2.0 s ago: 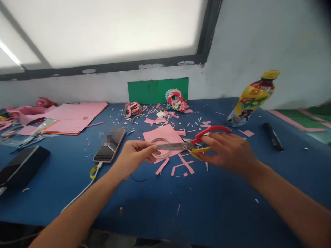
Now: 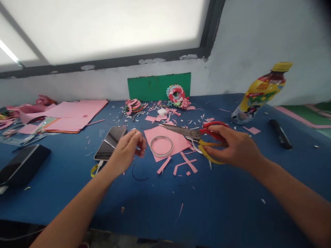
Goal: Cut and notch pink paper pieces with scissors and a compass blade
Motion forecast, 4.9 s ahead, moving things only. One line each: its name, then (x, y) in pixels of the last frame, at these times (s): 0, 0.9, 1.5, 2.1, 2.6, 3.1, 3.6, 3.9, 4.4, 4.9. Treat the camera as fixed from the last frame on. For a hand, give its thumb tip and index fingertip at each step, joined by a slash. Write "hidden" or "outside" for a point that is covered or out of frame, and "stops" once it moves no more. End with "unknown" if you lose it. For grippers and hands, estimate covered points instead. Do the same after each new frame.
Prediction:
scissors with red and yellow handles: (197, 135) (185, 149) (204, 130) (209, 132) (212, 134) stops
thin roll of tape: (161, 145) (161, 145) (161, 145) (181, 147) (147, 140) stops
curved thin pink paper strip: (139, 148) (151, 142) (145, 148) (125, 161) stops
short folded pink paper strip: (164, 165) (164, 165) (164, 165) (164, 165) (164, 165) (186, 153) (186, 173) (186, 177) (186, 180) (186, 180)
left hand: (141, 133)/(142, 145) (155, 145)/(154, 147) (150, 148)/(147, 149) (165, 147)/(170, 150) (159, 151)/(158, 148) (188, 156)/(187, 151) (190, 162)/(193, 158) (187, 164)/(191, 159) (186, 163)/(184, 149) (188, 165)/(185, 165)
right hand: (203, 143)/(206, 130) (193, 160)/(189, 145) (205, 137)/(212, 130) (210, 134)/(211, 130) (197, 150)/(193, 147) (190, 168)/(187, 159) (191, 174)/(190, 163) (189, 173)/(190, 165) (188, 175)/(189, 163) (188, 176)/(187, 163)

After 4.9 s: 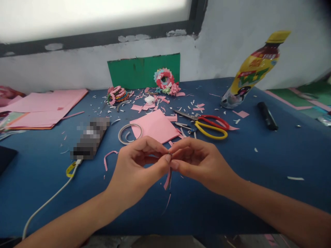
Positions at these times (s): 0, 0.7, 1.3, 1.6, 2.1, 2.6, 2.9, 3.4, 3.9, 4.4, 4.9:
short folded pink paper strip: (169, 174) (169, 176) (171, 178) (170, 177) (167, 170) (162, 163) (154, 162) (160, 160) (150, 166) (151, 171) (158, 175)
blue and silver drawing compass: (187, 128) (187, 128) (187, 128) (187, 128) (187, 128) (187, 128) (187, 128) (187, 128) (187, 136) (209, 112) (240, 96)
left hand: (170, 156)/(168, 157) (166, 157)/(165, 158) (166, 159)/(166, 159) (167, 157)/(166, 158) (171, 153)/(169, 146) (167, 148)/(161, 143) (164, 146)/(161, 143) (163, 161)/(163, 157) (162, 162)/(163, 161) (163, 171)/(172, 170) (167, 171)/(175, 173)
right hand: (170, 169)/(169, 155) (170, 166)/(168, 157) (171, 168)/(168, 157) (171, 167)/(168, 157) (171, 159)/(169, 150) (188, 126)/(185, 129) (202, 124)/(198, 126) (185, 131)/(196, 145) (188, 140)/(183, 139) (207, 107)/(207, 98) (210, 107)/(201, 114)

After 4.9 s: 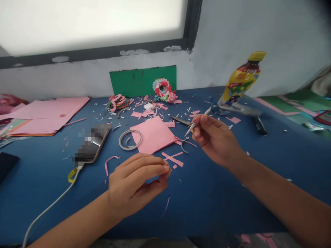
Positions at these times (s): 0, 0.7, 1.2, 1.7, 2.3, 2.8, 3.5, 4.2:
short folded pink paper strip: (158, 176) (155, 174) (164, 168) (157, 174) stops
right hand: (201, 115)/(194, 121) (205, 155)/(193, 156) (214, 147)/(201, 152) (214, 157)/(199, 158) (206, 160)/(192, 162) (205, 163)/(191, 165) (213, 165)/(195, 162) (206, 171)/(191, 168)

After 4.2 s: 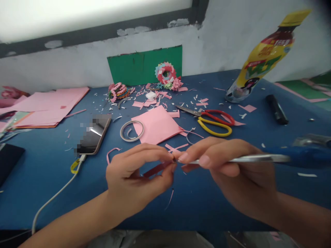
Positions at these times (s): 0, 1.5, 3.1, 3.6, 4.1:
short folded pink paper strip: (157, 169) (157, 168) (153, 175) (170, 170) (152, 177)
left hand: (169, 166)/(174, 166) (167, 165)/(172, 161) (173, 175)/(176, 175) (176, 179)/(180, 181) (169, 173)/(174, 172)
right hand: (222, 170)/(202, 168) (212, 175)/(193, 175) unknown

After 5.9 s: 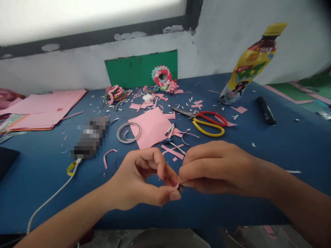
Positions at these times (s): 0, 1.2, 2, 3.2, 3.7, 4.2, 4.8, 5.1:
short folded pink paper strip: (178, 186) (178, 184) (175, 168) (174, 162) (173, 162) (171, 160) (174, 165) (177, 171)
left hand: (176, 198)/(159, 181) (178, 191)/(155, 180) (173, 174)/(153, 179) (170, 168)/(156, 177) (170, 168)/(156, 176) (168, 166)/(157, 177) (172, 171)/(152, 180) (174, 175)/(145, 177)
right hand: (190, 183)/(181, 190) (189, 180)/(187, 189) (180, 172)/(176, 172) (182, 164)/(179, 172) (180, 165)/(176, 170) (178, 161)/(175, 165) (180, 159)/(176, 163) (184, 166)/(177, 171)

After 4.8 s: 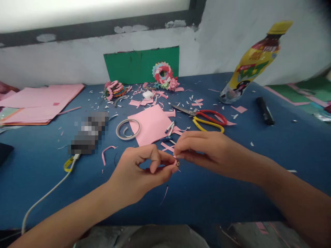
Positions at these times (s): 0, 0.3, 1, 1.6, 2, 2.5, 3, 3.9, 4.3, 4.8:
short folded pink paper strip: (175, 162) (178, 168) (179, 174) (179, 175) (178, 174) (178, 173) (178, 171) (174, 165) stops
left hand: (172, 168)/(152, 177) (175, 172)/(146, 174) (179, 182)/(145, 173) (181, 181)/(145, 173) (180, 180)/(145, 172) (180, 179)/(144, 173) (179, 177)/(144, 171) (175, 169)/(146, 171) (174, 172)/(146, 171) (177, 173)/(144, 169)
right hand: (181, 157)/(177, 160) (186, 164)/(178, 168) (187, 170)/(185, 173) (188, 166)/(184, 168) (190, 166)/(185, 168) (191, 164)/(187, 168) (192, 165)/(186, 168) (183, 166)/(187, 173) (183, 169)/(187, 176) (184, 169)/(185, 175)

